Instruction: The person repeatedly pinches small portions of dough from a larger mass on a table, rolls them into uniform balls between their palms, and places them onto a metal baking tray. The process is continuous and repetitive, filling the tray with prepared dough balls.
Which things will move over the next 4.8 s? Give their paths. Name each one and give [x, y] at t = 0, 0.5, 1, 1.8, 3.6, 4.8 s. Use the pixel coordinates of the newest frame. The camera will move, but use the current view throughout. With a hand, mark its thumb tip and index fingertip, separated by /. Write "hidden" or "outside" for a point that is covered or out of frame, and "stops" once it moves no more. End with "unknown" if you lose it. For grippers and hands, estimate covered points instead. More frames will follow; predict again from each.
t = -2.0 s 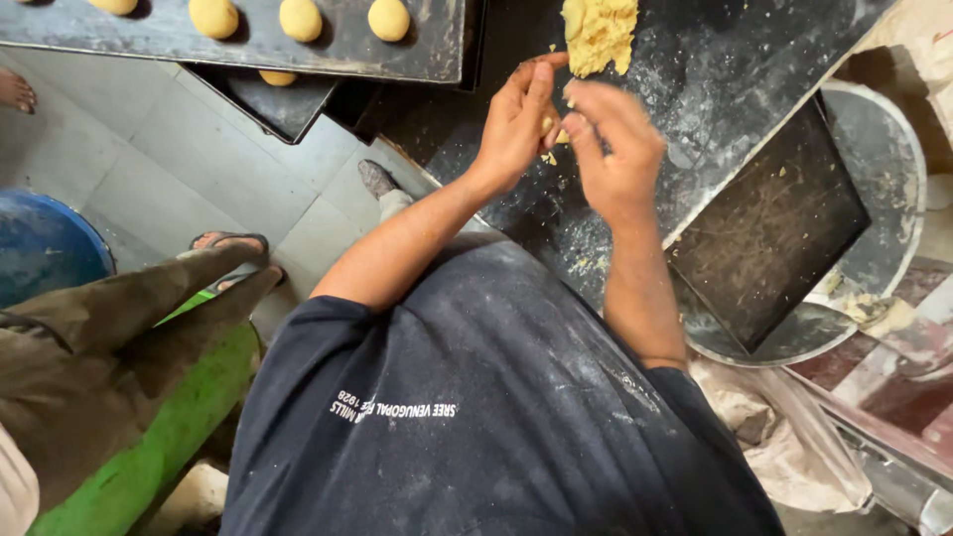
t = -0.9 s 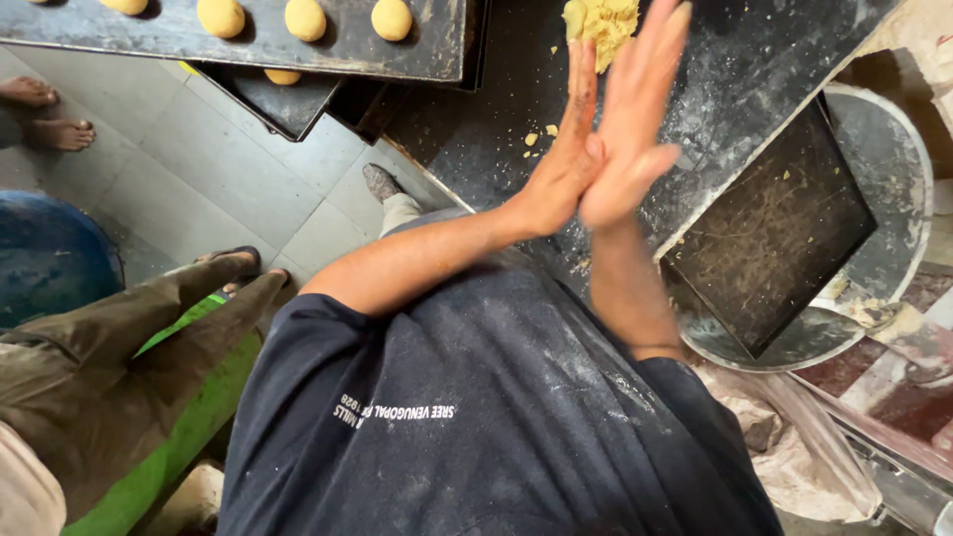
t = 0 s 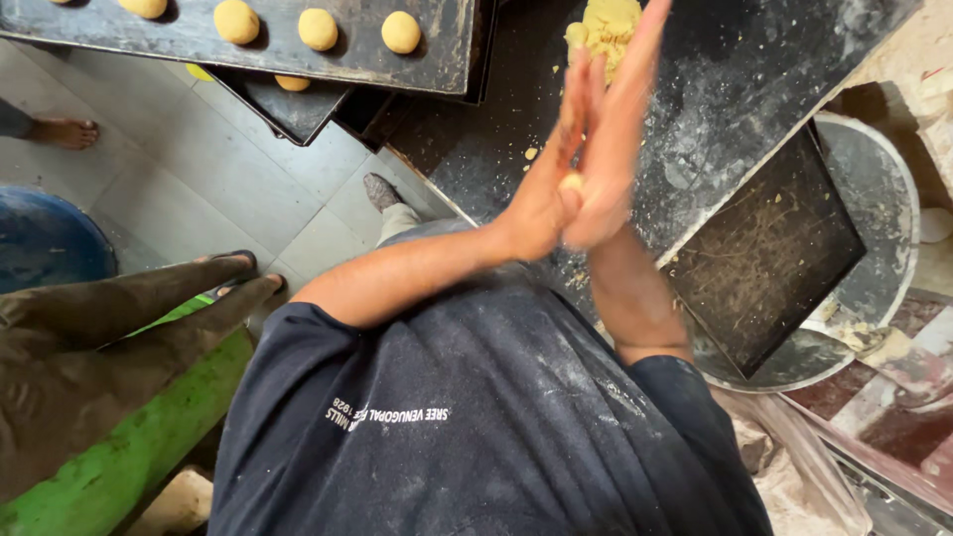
small yellow dough ball: [572, 185] [536, 178] [500, 170] [367, 91] hidden hidden
left hand: [576, 176]/[554, 50] [519, 164]/[524, 49] [457, 160]/[478, 26] [334, 104]/outside outside [513, 156]/[526, 154]
right hand: [546, 207]/[628, 65] [532, 225]/[578, 73] [486, 196]/[572, 23] [345, 116]/outside outside [651, 74]/[649, 67]

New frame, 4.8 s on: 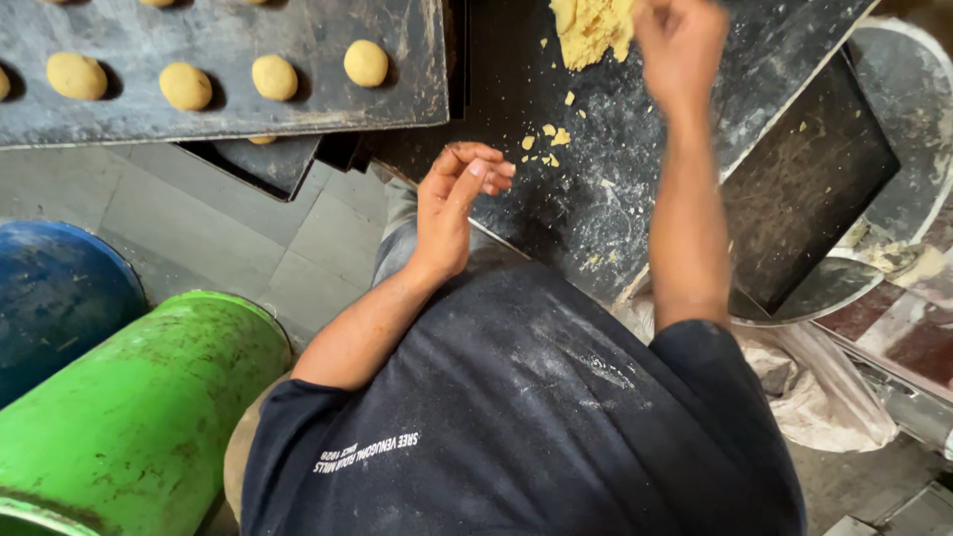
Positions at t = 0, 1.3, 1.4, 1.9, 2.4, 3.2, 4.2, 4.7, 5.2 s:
small yellow dough ball: hidden hidden [550, 180] hidden hidden hidden [541, 245] hidden hidden
left hand: [479, 163]/[494, 156] [566, 132]/[561, 73] [552, 134]/[548, 54] [530, 142]/[538, 61] [518, 113]/[543, 118] [534, 129]/[552, 88] [488, 238]/[500, 103] [491, 230]/[465, 104] [413, 187]/[404, 69]
right hand: [631, 26]/[628, 17] [602, 200]/[606, 98] [580, 221]/[587, 102] [545, 202]/[540, 99] [535, 188]/[536, 170] [569, 177]/[562, 112] [537, 272]/[577, 85] [498, 298]/[502, 106] [432, 278]/[423, 111]

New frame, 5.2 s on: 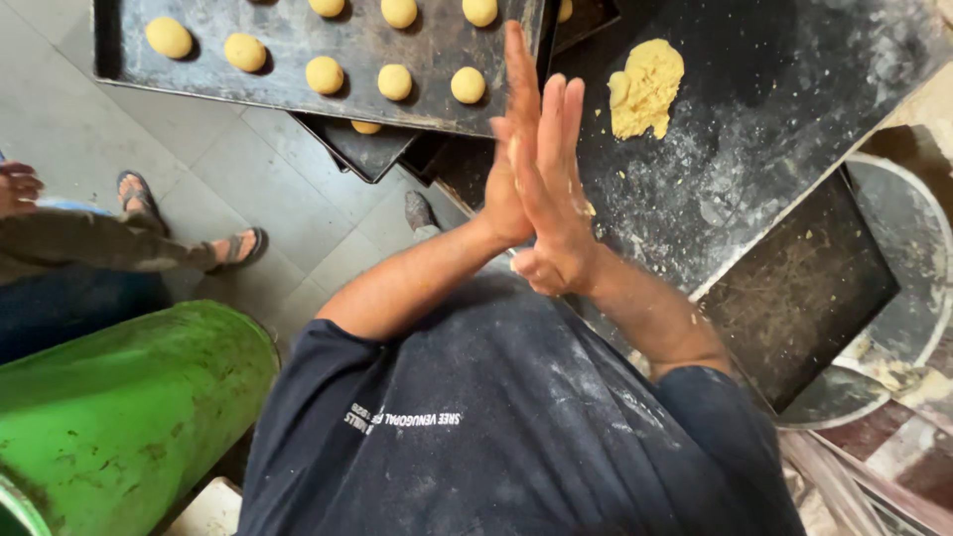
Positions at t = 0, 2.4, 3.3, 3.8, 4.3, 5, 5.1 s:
small yellow dough ball: hidden hidden [679, 149] [622, 198] [615, 199] [606, 200] [604, 200]
left hand: [522, 147]/[529, 60] [361, 24]/[412, 14] [609, 188]/[614, 187] [638, 149]/[661, 151] [648, 173]/[661, 177] [644, 186]/[653, 168] [629, 174]/[637, 182]
right hand: [528, 219]/[559, 75] outside [704, 157]/[696, 137] [678, 189]/[675, 171] [689, 203]/[699, 125] [658, 216]/[701, 134] [671, 191]/[709, 131]

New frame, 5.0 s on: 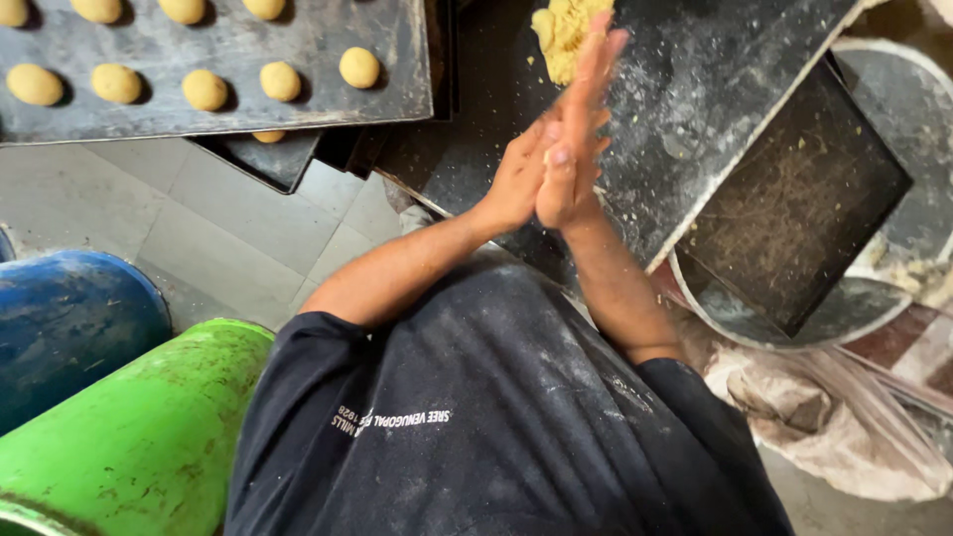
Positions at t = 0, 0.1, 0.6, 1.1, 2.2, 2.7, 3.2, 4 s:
small yellow dough ball: [539, 155] [537, 156] hidden hidden [582, 208] [563, 190] [473, 176] [361, 146]
left hand: [564, 133]/[575, 113] [552, 124]/[567, 131] [542, 126]/[559, 148] [586, 127]/[607, 110] [614, 173]/[589, 67] [549, 150]/[539, 53] [437, 181]/[429, 62] [265, 118]/[307, 28]
right hand: [553, 161]/[575, 69] [565, 133]/[589, 64] [558, 166]/[557, 157] [623, 165]/[609, 100] [619, 240]/[637, 96] [548, 191]/[590, 35] [449, 150]/outside [319, 167]/[275, 8]

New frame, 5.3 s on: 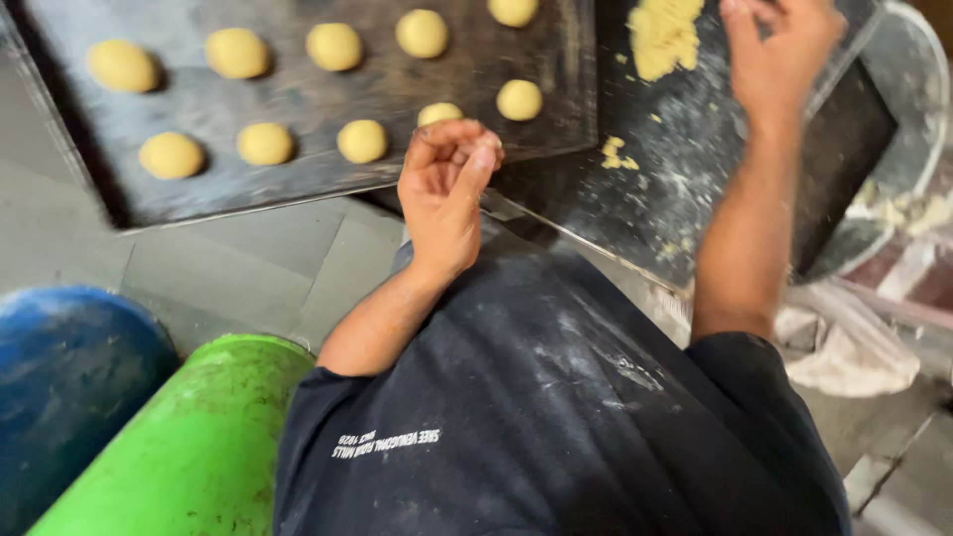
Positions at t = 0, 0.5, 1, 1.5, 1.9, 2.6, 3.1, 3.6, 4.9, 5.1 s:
small yellow dough ball: hidden hidden [805, 35] hidden hidden hidden [854, 209] [762, 177] [785, 202] [789, 206]
left hand: [492, 156]/[481, 132] [708, 202]/[713, 186] [711, 189]/[711, 179] [701, 101]/[707, 109] [741, 117]/[739, 74] [789, 147]/[782, 84] [834, 188]/[826, 97] [787, 136]/[781, 144] [845, 191]/[838, 100] [835, 175]/[829, 143]

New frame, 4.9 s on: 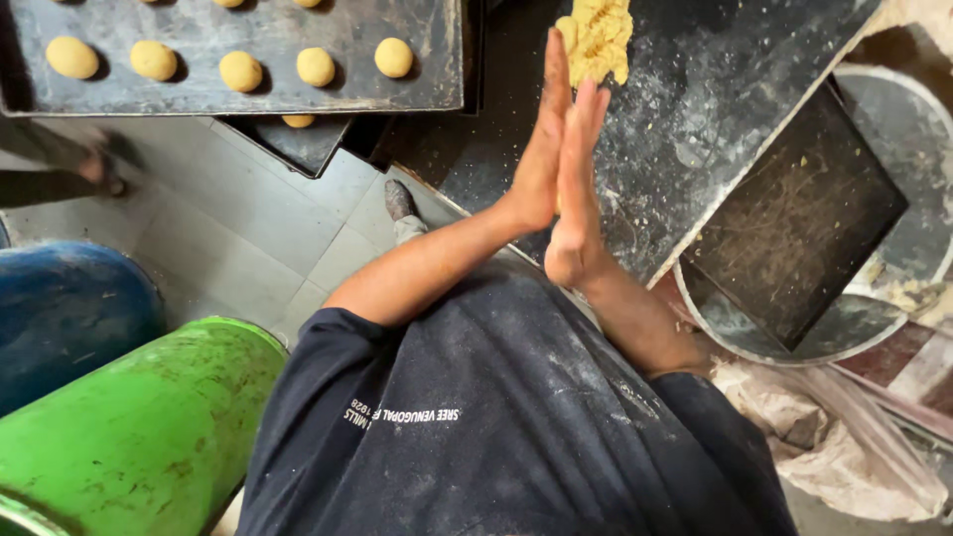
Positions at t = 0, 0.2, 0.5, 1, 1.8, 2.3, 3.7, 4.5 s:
small yellow dough ball: [570, 173] [572, 176] [552, 165] [524, 148] [555, 192] [533, 195] [355, 141] [298, 61]
left hand: [565, 138]/[574, 56] [596, 139]/[609, 116] [553, 113]/[567, 113] [555, 134]/[554, 107] [506, 153]/[526, 53] [535, 151]/[508, 47] [297, 121]/outside [218, 35]/outside
right hand: [598, 207]/[610, 74] [618, 196]/[657, 77] [562, 169]/[564, 155] [584, 143]/[588, 122] [539, 171]/[601, 40] [493, 212]/[573, 36] [333, 163]/outside [242, 26]/outside

